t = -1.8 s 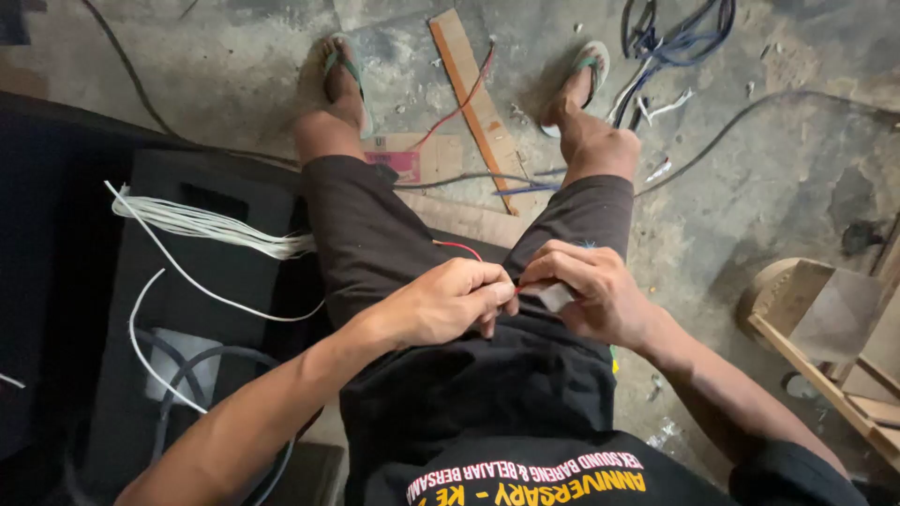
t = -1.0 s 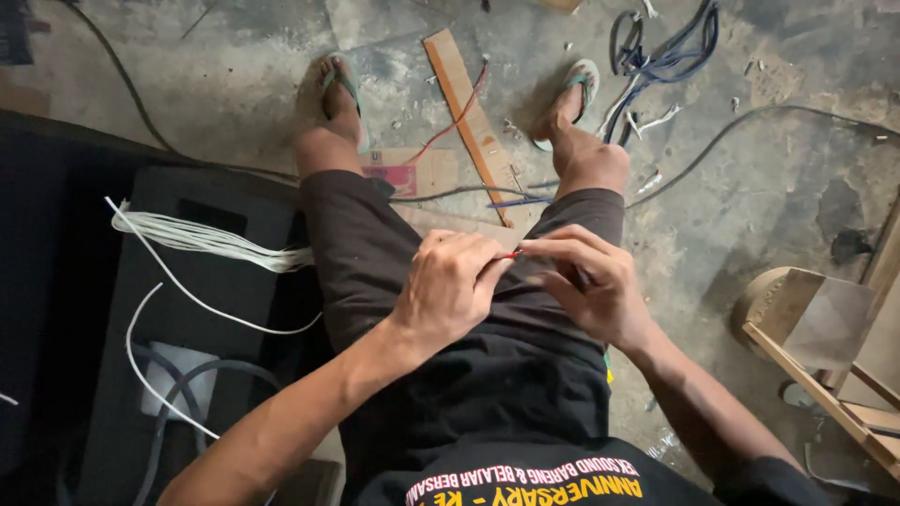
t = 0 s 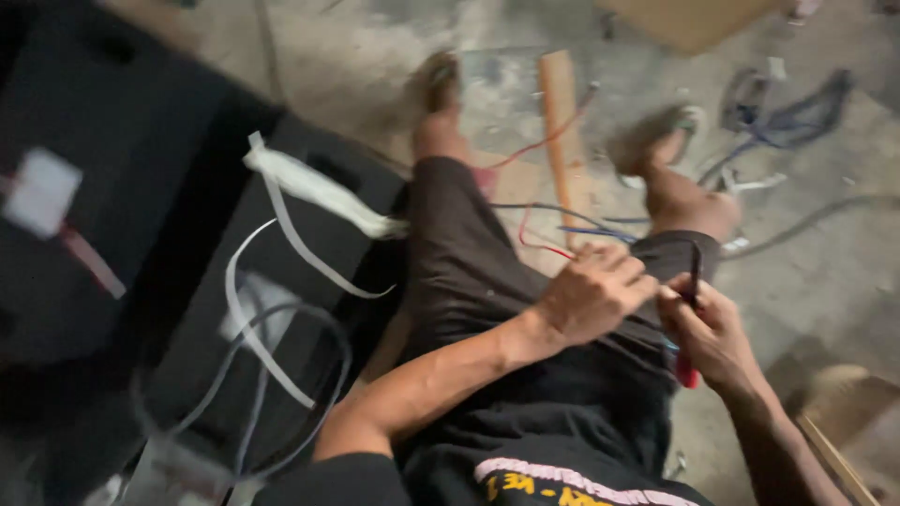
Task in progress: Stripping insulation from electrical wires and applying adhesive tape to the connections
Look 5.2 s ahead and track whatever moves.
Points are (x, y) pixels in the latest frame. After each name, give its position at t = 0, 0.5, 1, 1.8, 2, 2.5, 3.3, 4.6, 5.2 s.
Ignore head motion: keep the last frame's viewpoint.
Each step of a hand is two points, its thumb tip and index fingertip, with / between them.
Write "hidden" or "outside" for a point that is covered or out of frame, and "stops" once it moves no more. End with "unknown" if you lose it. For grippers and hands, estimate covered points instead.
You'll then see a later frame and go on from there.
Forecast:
red utility knife: (689, 320) (686, 313) (699, 348) (715, 340) (713, 335) (676, 313) (679, 335) (612, 317) (665, 311)
short red wire: (534, 245) (543, 238) (553, 232) (575, 134) (574, 163) stops
short white wire: (236, 318) (236, 318) (236, 318) (236, 318) (236, 318) (236, 318) (246, 331) (481, 382) (535, 378)
left hand: (642, 290)/(638, 285) (639, 280)/(633, 292) (611, 261)/(604, 271) (539, 164)/(520, 156) (542, 248)/(543, 236) (409, 327)/(408, 320) (231, 289)/(233, 289) (376, 409)/(384, 402) (627, 334)/(614, 328)
right hand: (670, 298)/(665, 304) (650, 307)/(652, 299) (698, 296)/(692, 314) (701, 311)/(696, 328) (697, 299)/(692, 323) (654, 285)/(636, 290) (660, 307)/(634, 299) (559, 292)/(568, 303) (615, 325)/(622, 314)

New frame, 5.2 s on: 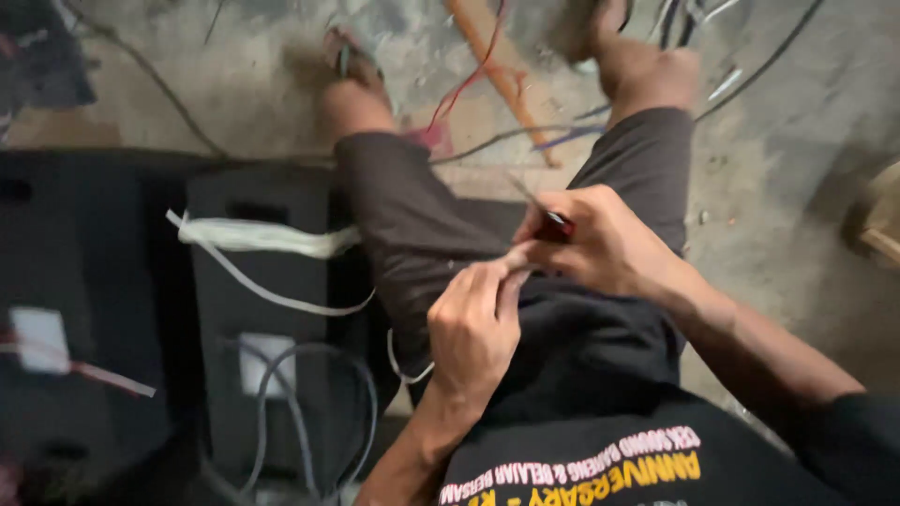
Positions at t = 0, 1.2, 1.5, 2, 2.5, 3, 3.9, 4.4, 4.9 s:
red utility knife: (560, 225) (665, 253) (615, 299) (602, 311) (602, 294) (613, 277) (617, 309) (644, 304) (686, 275)
short white wire: (422, 374) (448, 392) (454, 401) (439, 393) (441, 395) (437, 390) (432, 395) (433, 367) (434, 358)
left hand: (527, 270)/(515, 267) (509, 325)/(528, 341) (532, 332)/(547, 350) (545, 337)/(566, 356) (567, 328)/(560, 334) (561, 323)/(562, 335) (566, 330)/(577, 341) (579, 312)/(580, 307) (567, 322)/(561, 337)
right hand: (518, 262)/(520, 248) (656, 225)/(641, 231) (568, 334)/(544, 307) (612, 325)/(573, 318) (570, 306)/(588, 320) (591, 289)/(602, 306) (592, 319)/(585, 321) (603, 303)/(627, 325) (633, 300)/(611, 269)

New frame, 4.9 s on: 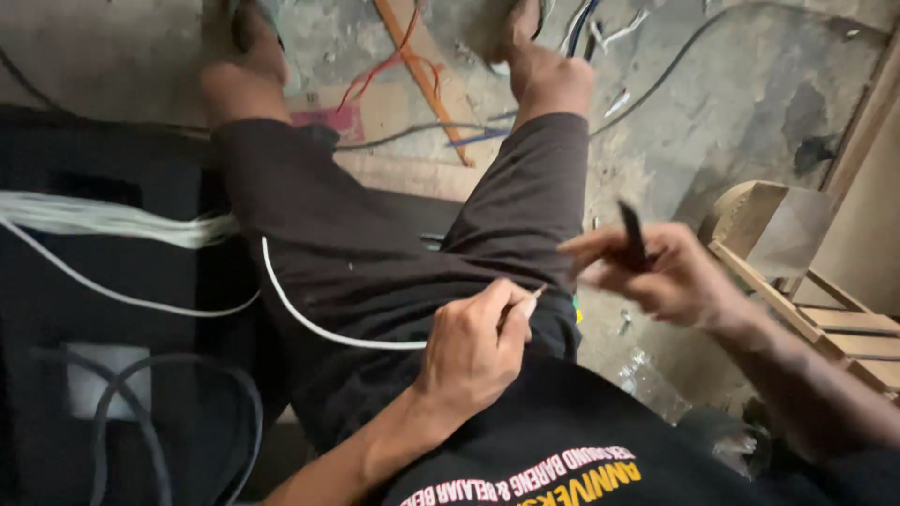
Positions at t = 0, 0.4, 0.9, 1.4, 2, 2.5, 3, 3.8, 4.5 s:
red utility knife: (641, 260) (599, 285) (585, 287) (593, 299) (616, 269) (589, 279) (635, 261) (660, 274) (642, 348)
short white wire: (380, 344) (382, 348) (376, 343) (377, 316) (375, 317) (402, 281) (439, 276) (522, 243) (496, 271)
left hand: (528, 305)/(520, 321) (529, 311)/(533, 335) (531, 303)/(532, 304) (539, 284)/(532, 302) (537, 295)/(529, 295) (536, 289)/(532, 300) (533, 282)/(523, 297) (494, 241)/(466, 233) (431, 154)/(437, 153)
right hand: (589, 284)/(570, 252) (543, 303)/(538, 298) (544, 282)/(563, 292) (559, 267)/(578, 300) (566, 286)/(551, 277) (546, 278)/(553, 278) (603, 232)/(604, 261) (621, 268)/(615, 282) (605, 334)/(611, 353)

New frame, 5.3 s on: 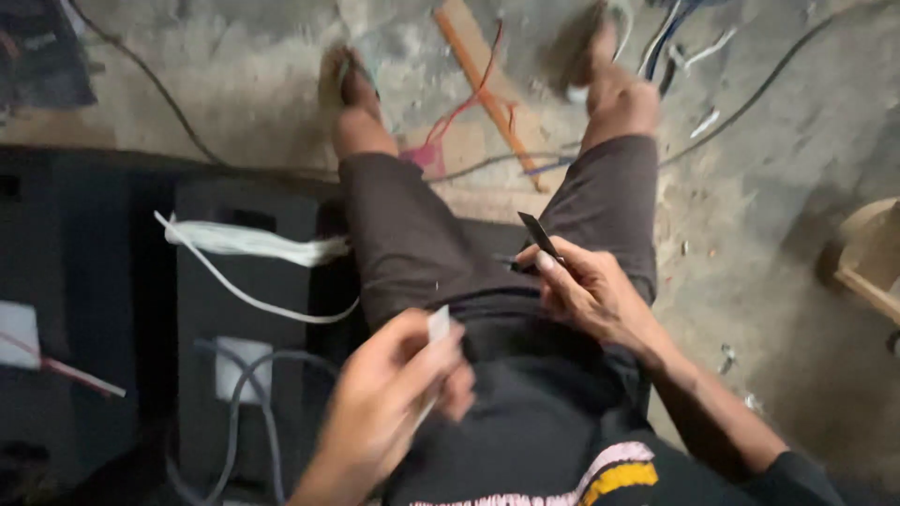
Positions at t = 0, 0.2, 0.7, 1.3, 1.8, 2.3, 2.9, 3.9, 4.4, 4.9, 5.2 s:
red utility knife: (565, 267) (573, 294) (533, 316) (528, 319) (521, 323) (514, 322) (511, 318) (528, 330) stops
short white wire: (426, 401) (458, 379) (393, 379) (388, 377) (486, 307) (484, 307) (489, 299) (408, 344) (408, 343) (502, 320) (503, 321)
left hand: (447, 347)/(457, 341) (490, 316)/(494, 287) (491, 317)/(505, 300) (487, 310)/(501, 300) (493, 332)/(500, 304) (484, 335)/(494, 313) (487, 327)/(495, 306) (498, 336)/(507, 324) (500, 339)/(510, 319) (504, 343)/(505, 330) (500, 348)/(501, 334)
right hand: (545, 263)/(524, 265) (556, 308)/(540, 275) (532, 332)/(497, 298) (510, 319)/(516, 320) (513, 331)/(517, 317) (515, 331)/(520, 320) (510, 330)/(518, 315) (522, 339)/(528, 327) (520, 343)/(531, 333) (526, 329)/(539, 337) (525, 330)/(539, 338)

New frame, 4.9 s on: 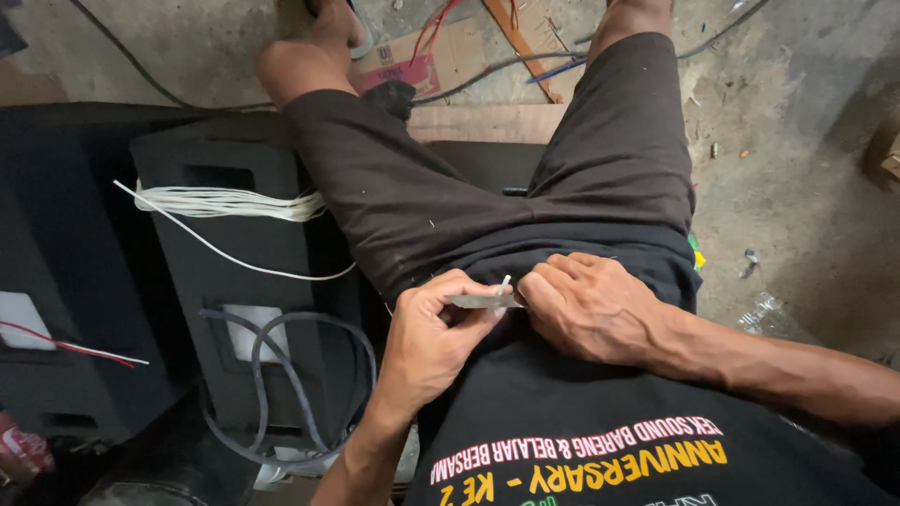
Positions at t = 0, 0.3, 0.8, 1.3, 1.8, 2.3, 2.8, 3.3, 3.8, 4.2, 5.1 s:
red utility knife: (530, 301) (531, 303) (527, 302) (529, 308) (530, 310) (531, 310) (538, 313) stops
short white wire: (503, 285) (505, 286) (384, 303) (381, 312) (376, 326) (373, 333) (512, 300) (488, 359) (515, 310) (512, 308) (380, 336)
left hand: (506, 312)/(507, 296) (502, 317)/(503, 300) (504, 319)/(503, 294) (500, 328)/(506, 300) (501, 329)/(499, 303) (506, 327)/(496, 307) (507, 337)/(506, 308) (510, 341)/(511, 303) (509, 345)/(507, 322) (511, 338)/(505, 319) (498, 336)/(499, 314)

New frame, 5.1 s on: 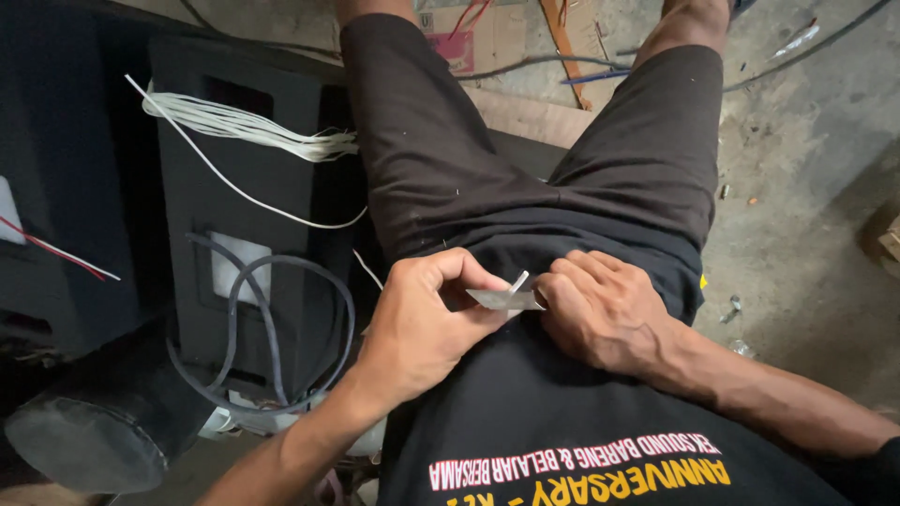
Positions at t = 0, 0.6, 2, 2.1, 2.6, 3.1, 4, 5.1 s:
red utility knife: (550, 301) (558, 299) (545, 293) (573, 291) (563, 273) (569, 276) (556, 294) (557, 297)
short white wire: (381, 287) (386, 294) (387, 293) (385, 292) (392, 337) (410, 323) (395, 345) (447, 329)
left hand: (502, 313)/(507, 292) (508, 315)/(508, 292) (516, 295)/(501, 286) (508, 294)/(494, 284) (518, 305)/(516, 316) (505, 294)/(501, 263) (502, 295)/(499, 310) (503, 295)/(501, 290)
right hand: (540, 290)/(549, 289) (548, 286)/(551, 291) (541, 284)/(539, 281) (554, 294)/(548, 273) (523, 283)/(540, 280) (522, 258)/(551, 279) (525, 302)/(518, 279) (546, 301)/(518, 277)

